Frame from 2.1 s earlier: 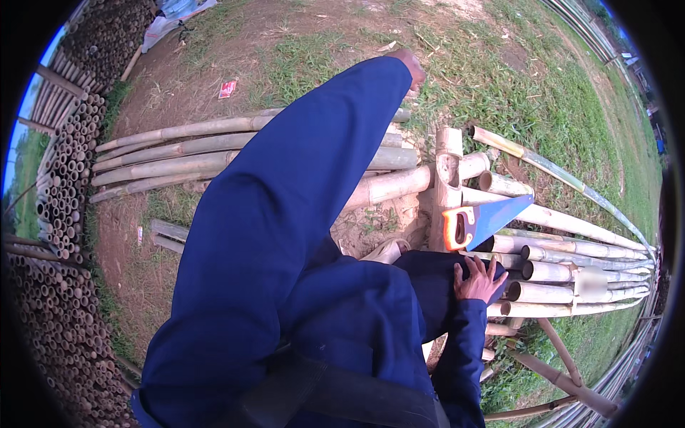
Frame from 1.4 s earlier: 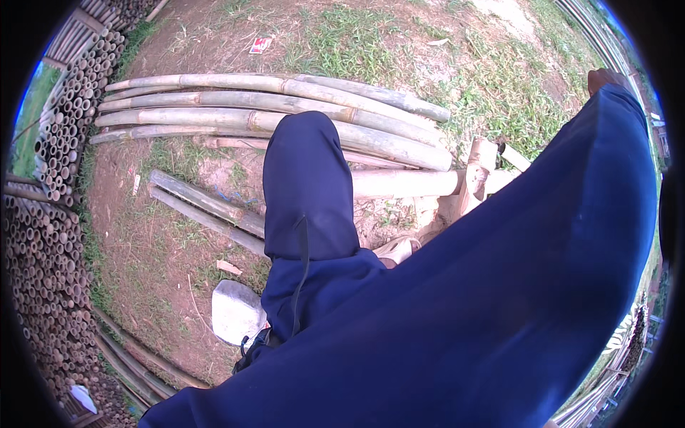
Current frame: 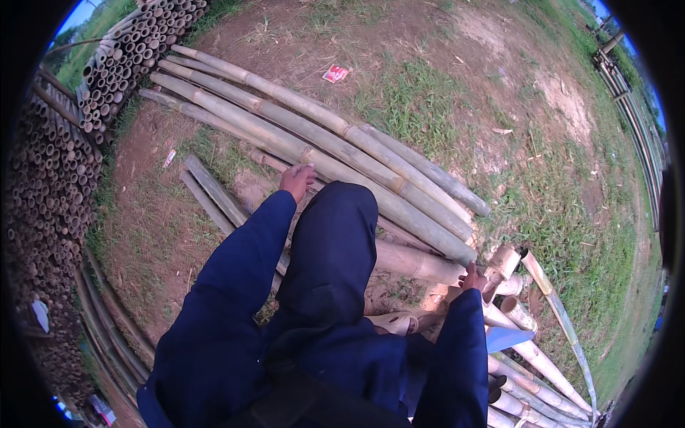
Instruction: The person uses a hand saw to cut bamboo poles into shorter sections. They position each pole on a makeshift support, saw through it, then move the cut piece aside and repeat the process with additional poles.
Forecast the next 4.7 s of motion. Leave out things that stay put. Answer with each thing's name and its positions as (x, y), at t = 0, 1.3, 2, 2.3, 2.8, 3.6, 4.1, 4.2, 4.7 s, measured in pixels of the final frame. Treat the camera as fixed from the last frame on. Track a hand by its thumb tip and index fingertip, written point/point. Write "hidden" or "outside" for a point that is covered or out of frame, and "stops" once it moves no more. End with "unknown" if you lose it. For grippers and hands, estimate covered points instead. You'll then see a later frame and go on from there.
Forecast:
thick grey-green bamboo section: (316, 160) (329, 150) (390, 110) (399, 114) (322, 85) stops
pale beige bamboo section: (337, 125) (337, 125) (337, 125) (337, 125) (351, 144) (368, 105) (367, 119) stops
thin split bamboo strip: hidden (336, 153) (336, 153) (336, 153) (336, 153) (336, 153) (336, 153) (336, 153) (319, 144)
left hand: (310, 164)/(311, 169) (299, 128)/(305, 136) (316, 116)/(301, 110) (318, 204)/(317, 182) (344, 216)/(351, 188) (349, 219)/(358, 191) (352, 215)/(358, 189) (352, 216)/(358, 189) (339, 188)/(337, 172)
right hand: (471, 258)/(467, 263) (516, 286)/(505, 289) (533, 211)/(529, 217) (521, 203)/(517, 206) (468, 219)/(472, 226) (513, 187)/(510, 190) (493, 201)/(493, 205) (491, 203)/(497, 206) (431, 238)/(437, 229)

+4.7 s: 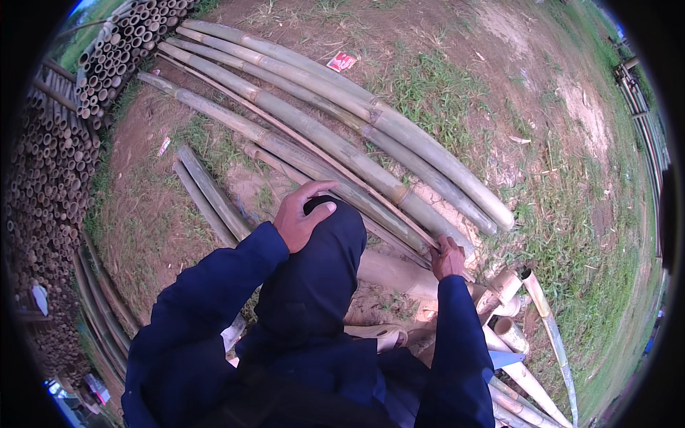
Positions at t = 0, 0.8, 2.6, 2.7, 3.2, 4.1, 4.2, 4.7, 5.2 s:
hand saw with orange handle: (502, 360) (502, 360) (502, 360) (502, 360) (502, 360) (502, 360) (502, 360) (502, 360) (498, 392)
thin split bamboo strip: (310, 148) (265, 199) (417, 290) stops
green-streaked bamboo section: (291, 153) (291, 153) (317, 152) (332, 145) (372, 151) stops
left hand: (329, 202)/(329, 180) (280, 189)/(280, 195) (289, 134)/(306, 149) (293, 119)/(301, 137) (307, 199)/(315, 184) (338, 173)/(338, 167) (339, 168)/(339, 165) (342, 165)/(350, 158) (356, 192)/(365, 171)
right hand: (431, 251)/(438, 241) (407, 306)/(415, 294) (488, 293)/(486, 294) (487, 272)/(485, 273) (470, 275)/(457, 289) (417, 399)/(454, 387) (422, 396)/(454, 386) (451, 391)/(453, 384) (444, 351)/(457, 346)

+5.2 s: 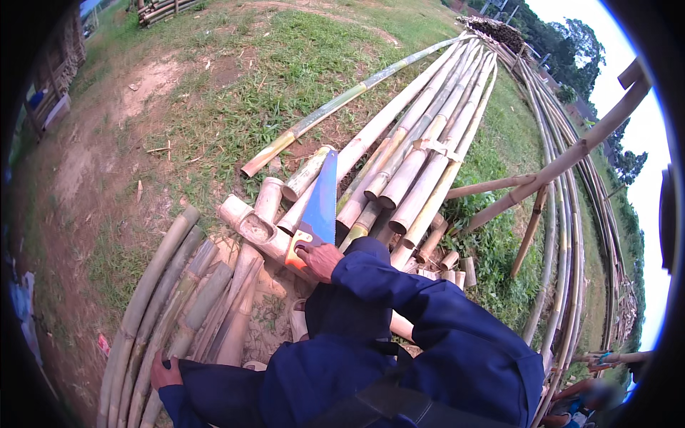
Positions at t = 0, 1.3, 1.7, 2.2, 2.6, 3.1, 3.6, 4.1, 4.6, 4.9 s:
hand saw with orange handle: (319, 212) (368, 193) (443, 267) (416, 283) (423, 281) (406, 282) stops
long green bamboo pole with yellow end: (336, 104) (336, 104) (336, 104) (336, 104) (336, 104) (336, 104) (336, 104) (334, 110) (351, 98) (378, 105)
left hand: (173, 357)/(160, 349) (166, 358)/(160, 349) (169, 348)/(169, 342) (168, 346)/(165, 338) (171, 349)/(163, 339) (208, 331)/(195, 314) (302, 258)/(294, 241) (310, 248)/(301, 229) (309, 249)/(299, 230) (301, 240)/(288, 222)
right hand: (307, 265)/(302, 250) (349, 237)/(362, 223) (408, 305)/(420, 301) (386, 313)/(396, 310) (385, 309)/(385, 300) (324, 207)/(322, 200) (268, 174)/(267, 165) (258, 170)/(251, 165) (268, 160)/(262, 152) (298, 176)/(289, 167)

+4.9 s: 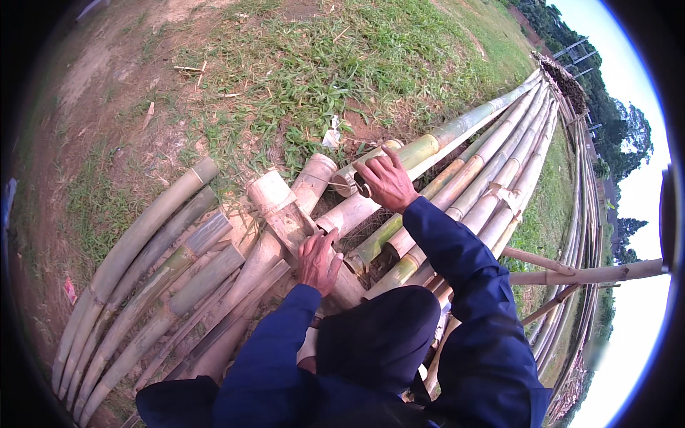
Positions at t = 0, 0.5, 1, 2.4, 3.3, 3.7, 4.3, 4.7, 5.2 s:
hand saw with orange handle: (432, 334) (432, 334) (432, 334) (432, 334) (438, 316) (437, 316) (427, 318) (430, 321) (496, 368)
long green bamboo pole with yellow end: (466, 122) (453, 127) (471, 127) (362, 185) (341, 149) (347, 152) (363, 148) (381, 148) (347, 158)
left hand: (340, 254)/(332, 227) (319, 230)/(308, 208) (130, 321)/(121, 302) (201, 296)/(179, 259) (162, 263)/(146, 237) (169, 260)/(156, 235) (144, 241)/(136, 257) (147, 237)/(145, 238) (146, 231)/(138, 252)
right hand: (363, 174)/(358, 160) (351, 183)/(346, 161) (373, 192)/(366, 166) (429, 336)/(437, 328) (394, 348)/(398, 342) (396, 344)/(401, 337) (393, 337)/(397, 331) (381, 335)/(385, 330) (479, 370)/(480, 369)

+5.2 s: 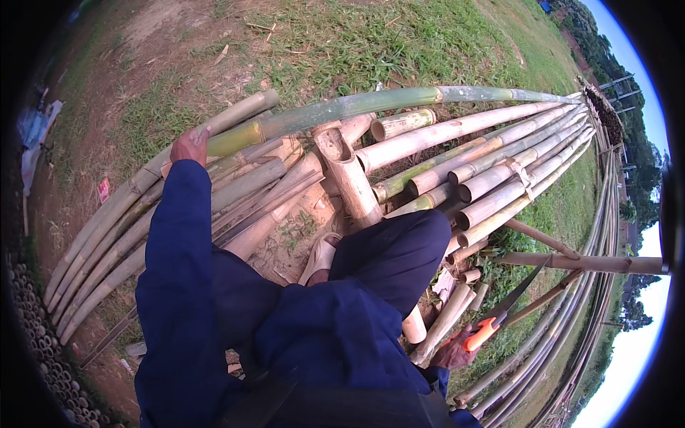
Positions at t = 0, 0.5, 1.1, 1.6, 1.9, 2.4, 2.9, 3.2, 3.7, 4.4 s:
hand saw with orange handle: (499, 315) (345, 145) (267, 168) (266, 170) (271, 180) (280, 203) (286, 215) (263, 166) (266, 171) (260, 158)
long green bamboo pole with yellow end: (387, 100) (375, 100) (340, 107) stops
left hand: (209, 128)/(195, 146) (200, 134)/(183, 152) (229, 168)/(209, 136) (246, 158)/(232, 131) stops
right hand: (482, 318)/(483, 318) (360, 208)/(359, 210) (277, 226)/(282, 219) (273, 230)/(278, 229) (280, 243)/(285, 246) (286, 258)/(288, 255) (294, 268)/(296, 272) (274, 227)/(278, 230) (280, 235)/(282, 231) (267, 218)/(274, 216)

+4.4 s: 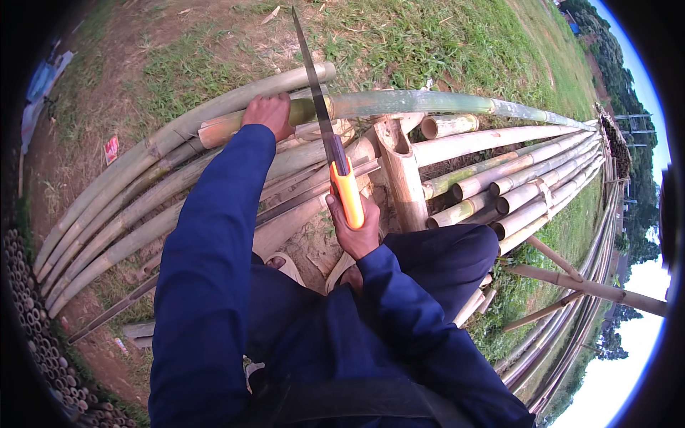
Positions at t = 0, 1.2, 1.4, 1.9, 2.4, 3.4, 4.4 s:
hand saw with orange handle: (330, 139) (355, 215) (330, 127) (334, 151) (337, 159) (332, 150) (333, 164)
right hand: (329, 207)/(334, 205) (361, 276)/(359, 269) (335, 199)/(337, 196) (340, 222)/(344, 223) (344, 224)/(347, 228) (341, 208)/(343, 208) (339, 227)/(340, 223)

